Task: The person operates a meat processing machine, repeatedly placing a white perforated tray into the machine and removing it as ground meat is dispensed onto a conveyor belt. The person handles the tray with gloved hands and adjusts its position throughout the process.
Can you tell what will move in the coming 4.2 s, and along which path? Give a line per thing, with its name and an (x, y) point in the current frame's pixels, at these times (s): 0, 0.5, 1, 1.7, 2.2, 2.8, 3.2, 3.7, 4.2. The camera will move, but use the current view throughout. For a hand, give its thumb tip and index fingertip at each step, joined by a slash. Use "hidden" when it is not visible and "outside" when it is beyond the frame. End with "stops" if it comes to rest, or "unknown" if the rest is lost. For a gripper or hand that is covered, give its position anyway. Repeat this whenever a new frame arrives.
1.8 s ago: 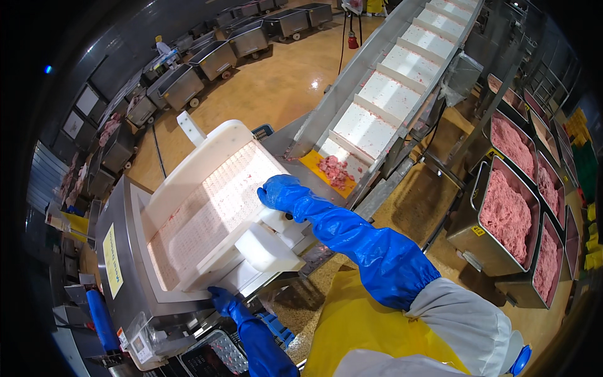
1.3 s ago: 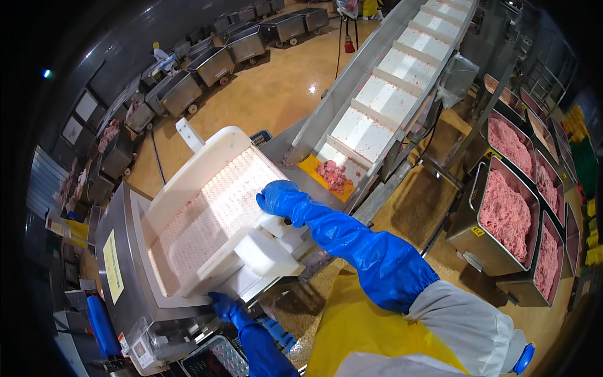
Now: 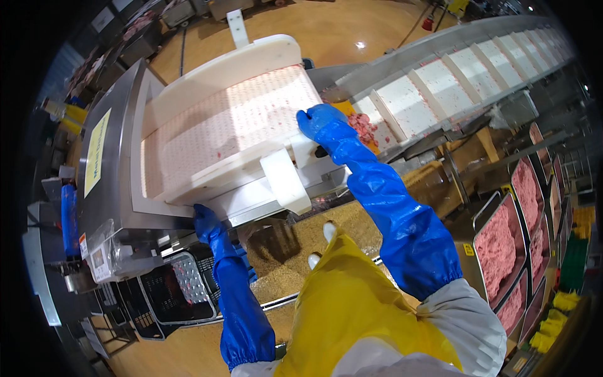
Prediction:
left hand: (197, 203)/(204, 212) (189, 216)/(198, 226) (192, 223)/(198, 237) (196, 226)/(199, 234) (198, 228)/(198, 237) (196, 229)/(196, 238) (198, 233)/(197, 243) (197, 229)/(195, 237) (197, 224)/(198, 236)
right hand: (302, 113)/(309, 122) (310, 103)/(317, 112) (316, 81)/(317, 84) (306, 69)/(295, 75) (306, 71)/(294, 78) (303, 69)/(293, 80) stops

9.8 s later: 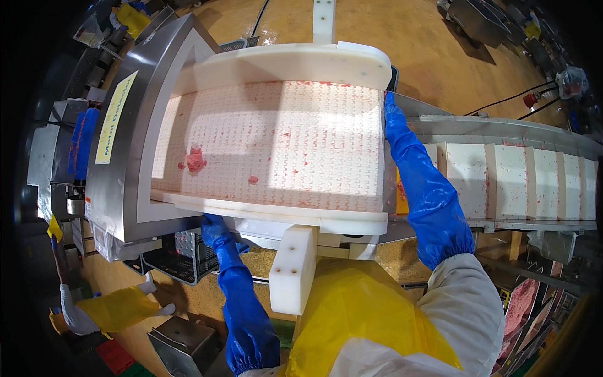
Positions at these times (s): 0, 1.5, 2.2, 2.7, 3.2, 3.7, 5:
left hand: (208, 209)/(211, 216) (207, 213)/(211, 220) (206, 211)/(211, 219) (207, 210)/(210, 218) (207, 217)/(209, 224) (284, 240)/(279, 236) (301, 248)/(300, 245)
right hand: (390, 92)/(371, 101) (384, 93)/(368, 100) (384, 91)/(369, 99) (385, 90)/(370, 99) (409, 156)/(392, 149) (385, 211)/(371, 204) (381, 213)/(373, 203)

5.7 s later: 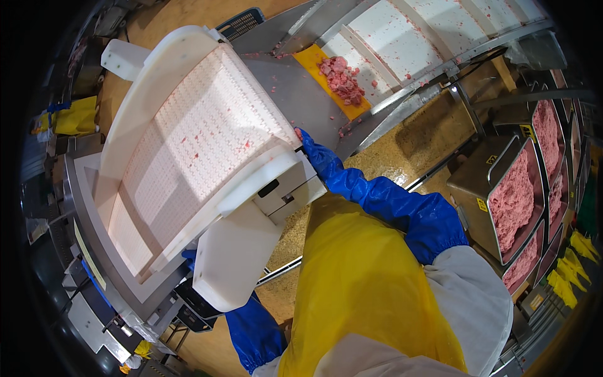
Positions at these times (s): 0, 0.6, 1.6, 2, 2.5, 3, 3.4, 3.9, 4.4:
small pink meat scrap: (298, 133) hidden (300, 131) (300, 131) (300, 131) (300, 132) (300, 133) (300, 134) (379, 115)
left hand: (239, 243)/(241, 238) (238, 246)/(234, 233) (235, 238)/(234, 230) (234, 241)/(239, 234) (236, 240)/(236, 228) (231, 235)/(222, 224) (228, 237)/(219, 224) (227, 238)/(217, 225) (227, 241)/(217, 228)

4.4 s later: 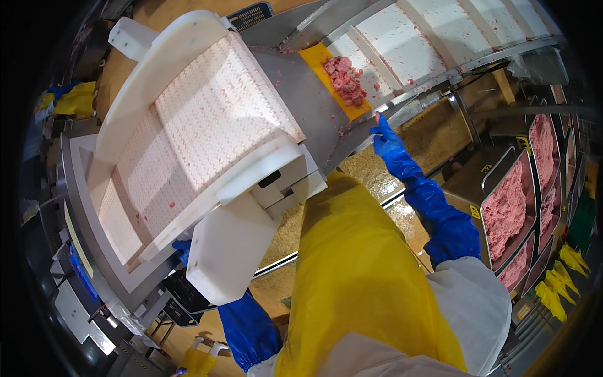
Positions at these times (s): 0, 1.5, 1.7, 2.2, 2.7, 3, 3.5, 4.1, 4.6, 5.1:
left hand: (224, 236)/(214, 221) (224, 238)/(212, 224) (222, 239)/(209, 225) (210, 236)/(204, 225) (212, 235)/(203, 223) (222, 236)/(211, 221) (208, 235)/(196, 223) (207, 245)/(186, 240) (204, 233)/(185, 226) (197, 238)/(187, 236)
right hand: (374, 135)/(373, 115) (395, 139)/(396, 138) (387, 131)/(386, 129) (405, 115)/(397, 95) (426, 117)/(407, 114) (433, 103)/(404, 95) (435, 83)/(421, 72) (433, 71)/(403, 63) (389, 84)/(399, 67) (402, 104)/(411, 88)

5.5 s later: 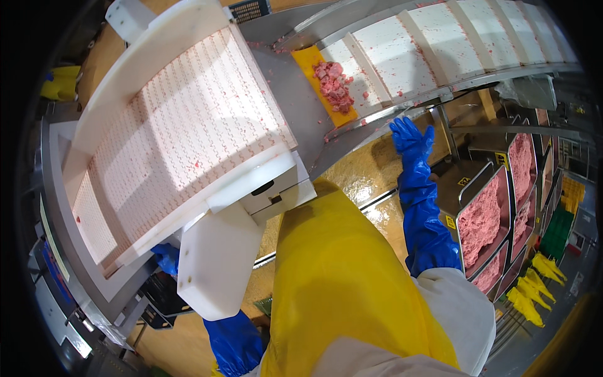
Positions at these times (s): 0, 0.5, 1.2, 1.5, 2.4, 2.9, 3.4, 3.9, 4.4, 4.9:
left hand: (167, 245)/(166, 246) (153, 240)/(165, 241) (155, 226)/(170, 229) (155, 226)/(172, 229) (153, 230)/(167, 229) stops
right hand: (430, 127)/(408, 118) (327, 120)/(326, 117) (310, 134)/(311, 141) (300, 137)/(302, 137) (302, 143)/(301, 131) (303, 146)/(302, 134) (304, 142)/(303, 133) (298, 147)/(299, 137) (297, 148)/(298, 137) (298, 148)/(302, 133)

